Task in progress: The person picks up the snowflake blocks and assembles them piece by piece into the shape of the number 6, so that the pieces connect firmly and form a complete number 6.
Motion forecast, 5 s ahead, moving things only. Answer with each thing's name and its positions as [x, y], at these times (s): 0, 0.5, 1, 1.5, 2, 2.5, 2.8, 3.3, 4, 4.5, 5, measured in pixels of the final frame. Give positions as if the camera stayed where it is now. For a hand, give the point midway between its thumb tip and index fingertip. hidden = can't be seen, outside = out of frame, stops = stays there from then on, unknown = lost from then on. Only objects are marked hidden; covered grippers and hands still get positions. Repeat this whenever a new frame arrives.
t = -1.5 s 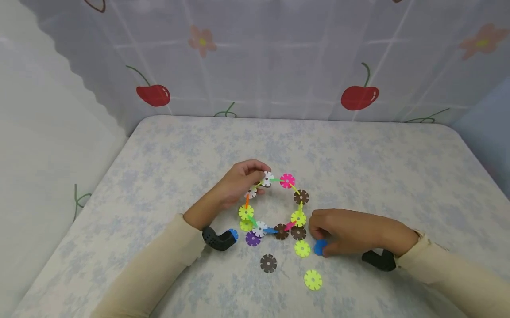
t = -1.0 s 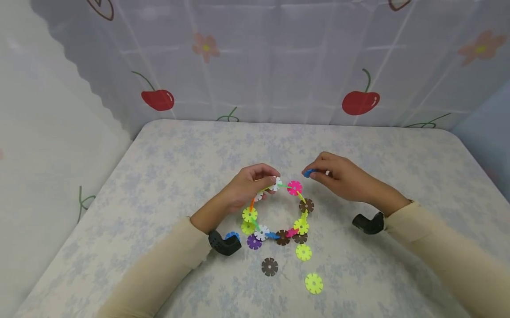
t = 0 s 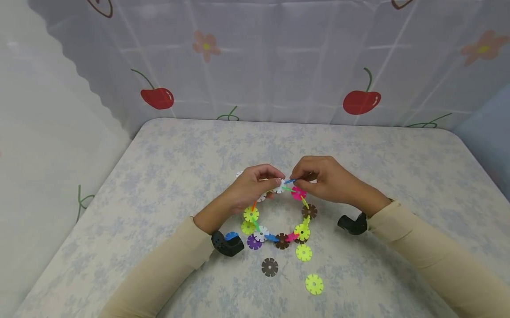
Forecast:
blue snowflake block: [290, 181] [289, 184] [289, 185] [282, 177] [279, 178] [279, 179] [278, 178] [281, 177] [284, 178] stops
brown snowflake block: [301, 239] [301, 239] [301, 239] [301, 239] [301, 239] [311, 220] [316, 208] [293, 174] stops
right hand: [297, 185] [295, 188] [293, 189] [308, 203] [306, 230] [305, 233] [319, 210] [294, 172] [291, 174] stops

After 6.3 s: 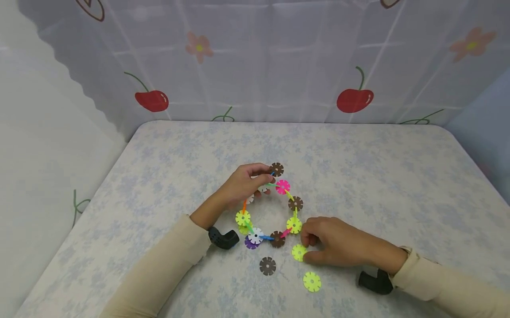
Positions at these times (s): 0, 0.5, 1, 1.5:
neon yellow snowflake block: [300, 253] [304, 255] [310, 250] [303, 163]
right hand: [307, 253] [306, 258] [311, 248] [304, 168]

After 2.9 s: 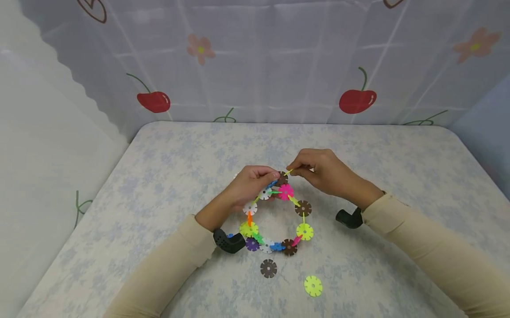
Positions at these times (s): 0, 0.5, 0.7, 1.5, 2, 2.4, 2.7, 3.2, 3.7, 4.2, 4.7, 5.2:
multicolored snowflake block ring assembly: [277, 220] [278, 222] [278, 222] [280, 217] [278, 213] [275, 212] [277, 209] [281, 215] [286, 218] [285, 221] stops
blue snowflake block: [273, 184] [273, 187] [274, 186] [281, 182] [276, 178] [271, 176] [270, 173] [273, 181] [280, 185] hidden hidden hidden
brown snowflake block: [281, 178] [284, 181] [285, 180] [290, 175] [281, 172] [275, 171] [274, 168] [276, 174] [283, 179] hidden hidden hidden
neon yellow snowflake block: [289, 171] [290, 175] [291, 175] [298, 169] [289, 165] [281, 163] [280, 160] [281, 166] [289, 170] [282, 172] stops
neon yellow snowflake block: [313, 285] [313, 285] [313, 285] [313, 285] [313, 285] [313, 285] [314, 286] [316, 186] [296, 159] [289, 163] [288, 164] [286, 168]
left hand: [282, 178] [285, 180] [286, 178] [289, 184] [284, 184] [278, 182] [278, 180] [279, 188] [289, 190] [289, 181] stops
right hand: [294, 176] [294, 179] [295, 179] [300, 173] [313, 185] [315, 273] [314, 289] [315, 188] [296, 157] [292, 161] [290, 162] [288, 166]

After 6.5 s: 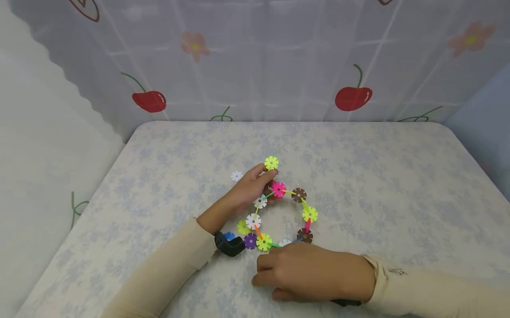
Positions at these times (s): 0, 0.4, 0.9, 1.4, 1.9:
brown snowflake block: hidden hidden hidden [297, 167] [283, 166]
right hand: [268, 291] [274, 290] [287, 278] [298, 176] [286, 172]

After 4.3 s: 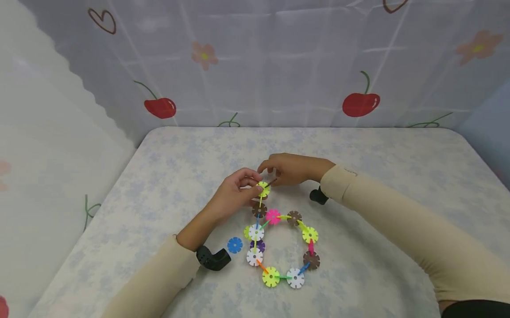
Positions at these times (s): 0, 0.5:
neon yellow snowflake block: [264, 188] [255, 194]
right hand: [267, 182] [253, 190]

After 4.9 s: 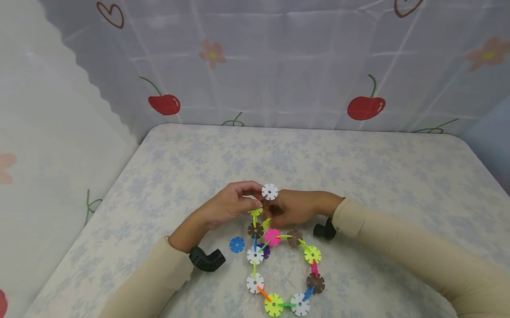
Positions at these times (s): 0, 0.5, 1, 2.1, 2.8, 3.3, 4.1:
multicolored snowflake block ring assembly: [282, 261] [284, 260] [283, 259] [281, 260] [277, 263] [270, 271] [271, 271]
blue snowflake block: [256, 242] [259, 240] [259, 239] [255, 242] [247, 249] stops
brown snowflake block: [256, 230] [261, 228] [260, 227] [256, 229] [247, 237] [241, 241] [245, 239]
neon yellow snowflake block: [255, 220] [261, 218] [260, 218] [256, 219] [246, 227] [240, 231] [245, 228]
neon yellow snowflake block: [256, 210] [262, 206] [261, 206] [257, 208] [247, 217] [241, 221] [247, 218]
white snowflake block: [269, 192] [277, 191] [275, 191] [273, 194] [257, 195] [251, 200] [258, 198]
neon yellow snowflake block: [266, 223] [293, 190] [290, 192] [284, 195] [270, 196] [266, 201] [271, 199]
purple snowflake block: [264, 251] [264, 251] [264, 251] [264, 251] [264, 251] [264, 251] [288, 229]
left hand: [267, 200] [276, 193] [277, 191] [276, 192] [273, 199] [268, 202] [273, 200]
right hand: [272, 221] [299, 194] [297, 197] [290, 202] [277, 232] [272, 246] [291, 231]

